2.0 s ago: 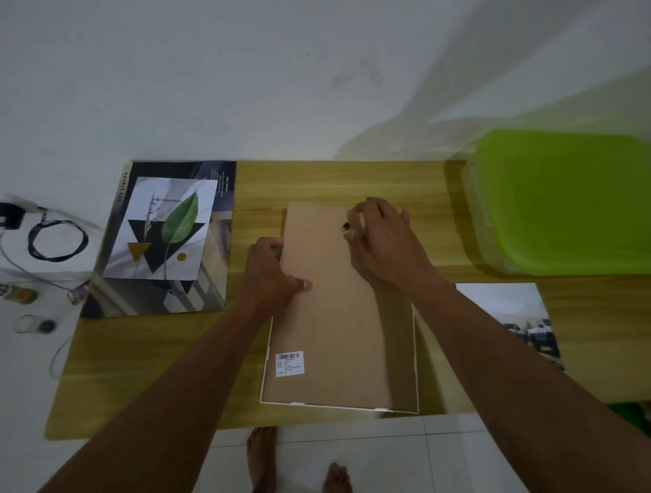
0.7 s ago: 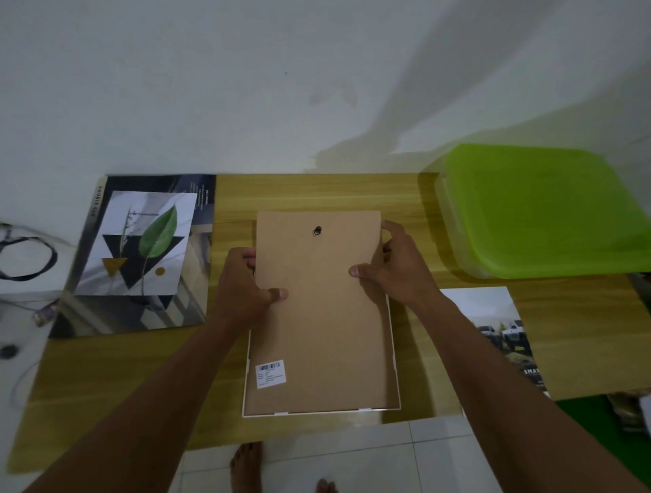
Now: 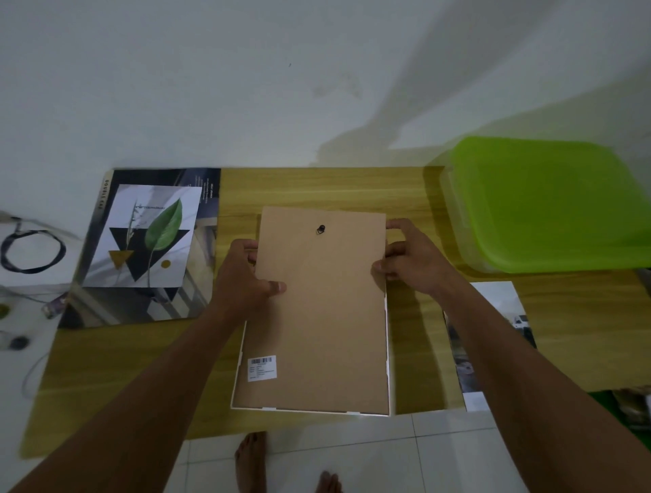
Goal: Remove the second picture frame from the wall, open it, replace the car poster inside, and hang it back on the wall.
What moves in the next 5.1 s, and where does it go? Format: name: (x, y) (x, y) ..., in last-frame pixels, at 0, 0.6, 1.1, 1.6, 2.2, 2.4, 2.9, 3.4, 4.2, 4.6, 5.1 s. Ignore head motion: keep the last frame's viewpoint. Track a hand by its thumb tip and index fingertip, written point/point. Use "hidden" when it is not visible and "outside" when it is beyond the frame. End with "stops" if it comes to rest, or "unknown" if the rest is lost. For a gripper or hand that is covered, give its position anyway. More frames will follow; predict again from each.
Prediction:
brown frame backing board: (318, 305) (316, 303) (311, 305) (318, 290) (315, 288) (315, 288) (322, 282) (317, 277) (469, 253) (532, 217) (531, 209)
white picture frame: (316, 320) (314, 320) (309, 320) (316, 312) (312, 299) stops
left hand: (289, 286)/(263, 247) (287, 285)/(262, 246) (282, 283)/(256, 246) (281, 271)/(256, 238) (272, 275)/(254, 234) (273, 275)/(248, 228) (274, 270)/(250, 232) (261, 271)/(246, 235) (397, 235)/(387, 177) (491, 219)/(477, 171) (500, 208)/(469, 171)
right hand: (377, 269)/(380, 236) (381, 277)/(377, 239) (379, 306)/(370, 252) (383, 275)/(378, 274) (362, 287)/(380, 237) (360, 287)/(378, 236) (366, 279)/(376, 260) (368, 279)/(372, 246) (538, 249)/(555, 218) (569, 223)/(588, 209) (574, 212)/(573, 199)

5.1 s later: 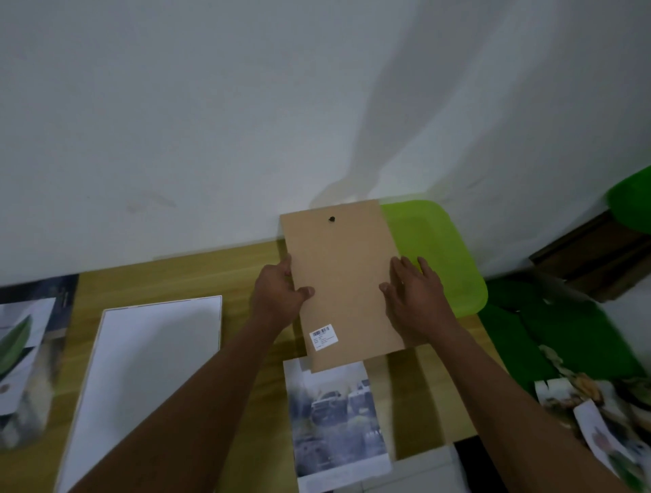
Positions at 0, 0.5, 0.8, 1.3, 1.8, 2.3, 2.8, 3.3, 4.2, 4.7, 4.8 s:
"Document Frame A4" paper insert: (148, 386) (148, 386) (148, 386) (148, 386) (149, 397) (142, 399) (132, 402) (140, 402) (126, 418) (87, 441) (74, 458)
left hand: (314, 288)/(290, 255) (259, 296)/(237, 265) (139, 375)/(124, 339) (92, 466)/(69, 419) (108, 456)/(65, 417) (104, 456)/(65, 414) (103, 452)/(71, 412) (91, 439)/(62, 410) (40, 431)/(37, 431) (15, 467)/(24, 420) (26, 470)/(41, 418)
right hand: (383, 280)/(396, 262) (349, 280)/(355, 246) (230, 339)/(236, 297) (150, 458)/(186, 389) (162, 451)/(187, 382) (160, 431)/(166, 382) (161, 405)/(174, 378) (174, 400)/(182, 363) (177, 415)/(183, 371) (105, 412)/(147, 362) (61, 413)/(93, 377)

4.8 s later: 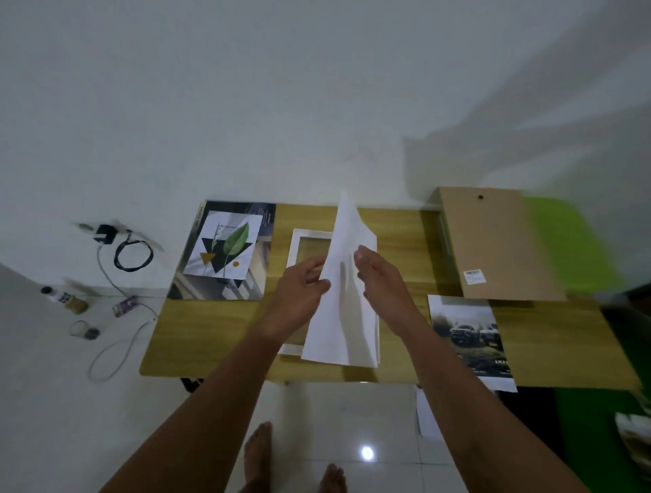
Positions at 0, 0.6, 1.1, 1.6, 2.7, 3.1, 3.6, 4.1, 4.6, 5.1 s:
"Document Frame A4" paper insert: (345, 288) (365, 286) (407, 367) (460, 403) (460, 359) (471, 359) stops
Hilux car poster: (227, 251) (227, 251) (227, 251) (227, 251) (227, 251) (227, 251) (227, 251) (227, 251) (230, 253) (228, 276)
left hand: (328, 282)/(336, 256) (327, 294)/(303, 261) (371, 361)/(382, 313) (437, 395)/(436, 339) (450, 357)/(430, 326) (441, 343)/(419, 310) (308, 297)/(288, 273) (216, 260)/(218, 247) (224, 255)/(232, 235) (228, 253)/(235, 234)
right hand: (356, 253)/(356, 245) (396, 277)/(401, 231) (479, 378)/(488, 329) (532, 411)/(532, 367) (501, 363)/(505, 332) (489, 348)/(487, 314) (375, 297)/(371, 265) (236, 280)/(244, 260) (237, 289)/(249, 255) (237, 329)/(235, 301)

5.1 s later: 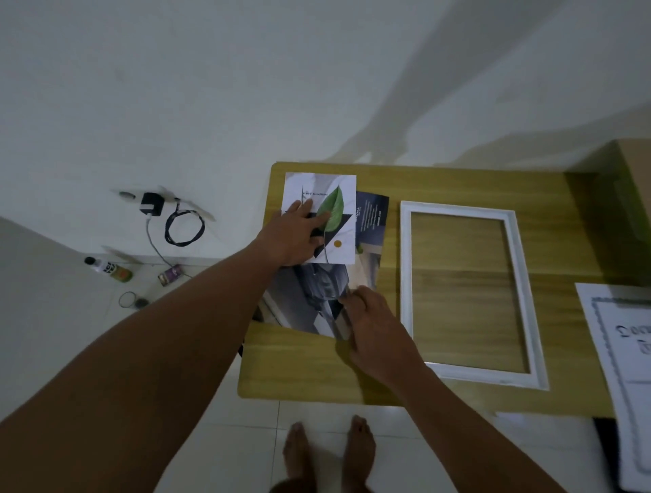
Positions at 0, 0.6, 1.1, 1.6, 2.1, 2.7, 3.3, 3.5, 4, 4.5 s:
Hilux car poster: (321, 264) (313, 302) (312, 328) (313, 345) (306, 332) (299, 298) (460, 280) (533, 319) (522, 308) (461, 315)
green leaf art print: (318, 218) (317, 209) (320, 203) stops
left hand: (321, 235)/(325, 208) (318, 225)/(324, 198) (322, 222)/(321, 196) (309, 225)/(301, 192) (259, 308)/(247, 282) (229, 263)/(235, 243) (435, 231)/(457, 161) (612, 218)/(635, 208) (482, 297)/(450, 265) (430, 297)/(413, 261)
right hand: (350, 340)/(342, 302) (326, 356)/(338, 314) (316, 361)/(332, 316) (308, 379)/(328, 332) (308, 362)/(342, 315) (355, 324)/(363, 290) (504, 267)/(478, 242) outside/(590, 257) (634, 315)/outside (514, 315)/(524, 283)

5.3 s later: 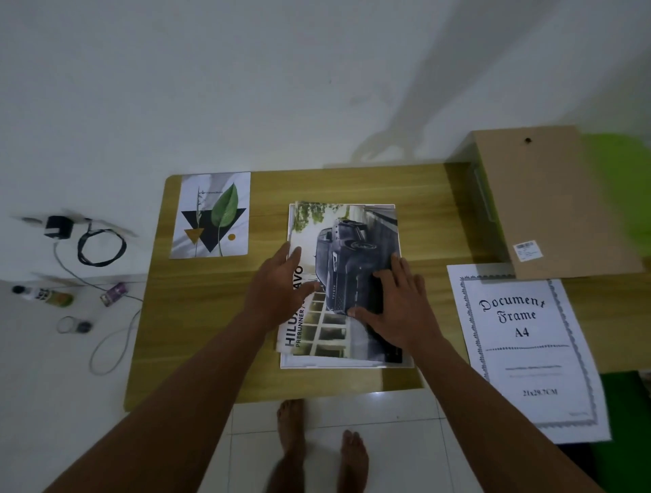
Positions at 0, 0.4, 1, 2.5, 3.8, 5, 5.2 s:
brown frame backing board: (551, 200) (551, 200) (551, 200) (551, 200) (551, 200) (526, 209) (525, 209)
Hilux car poster: (343, 281) (345, 284) (347, 277) (341, 269) (341, 271) (293, 289) (293, 289)
left hand: (318, 286)/(296, 247) (314, 295)/(300, 253) (319, 287)/(308, 249) (330, 334)/(314, 267) (325, 327)/(312, 264) (528, 223)/(508, 189) (521, 225)/(508, 180)
right hand: (350, 307)/(374, 271) (355, 311)/(375, 259) (362, 294)/(373, 255) (375, 343)/(381, 278) (372, 315)/(378, 269) (586, 231)/(612, 204) (589, 227)/(623, 197)

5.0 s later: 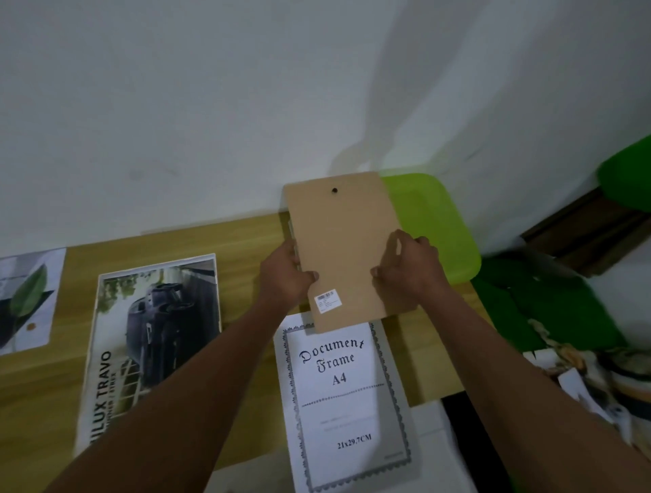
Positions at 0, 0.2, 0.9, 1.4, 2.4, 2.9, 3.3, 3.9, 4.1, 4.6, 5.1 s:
brown frame backing board: (348, 250) (346, 251) (166, 330) (132, 348) (145, 358) (149, 357) (148, 356) (146, 354) (133, 359) (141, 357) (143, 353)
left hand: (316, 274)/(301, 242) (305, 278)/(294, 235) (111, 356)/(88, 299) (88, 373)/(61, 328) (107, 378)/(93, 327) (113, 374)/(104, 325) (114, 374)/(108, 317) (123, 376)/(98, 323) (117, 437)/(97, 345) (132, 439)/(107, 353) (133, 430)/(108, 353)
right hand: (370, 274)/(396, 244) (366, 272)/(402, 237) (221, 339)/(242, 298) (194, 352)/(202, 316) (180, 373)/(198, 319) (155, 377)/(191, 306) (154, 377)/(191, 304) (152, 375)/(194, 305) (148, 416)/(184, 331) (176, 427)/(188, 344) (170, 425)/(191, 344)

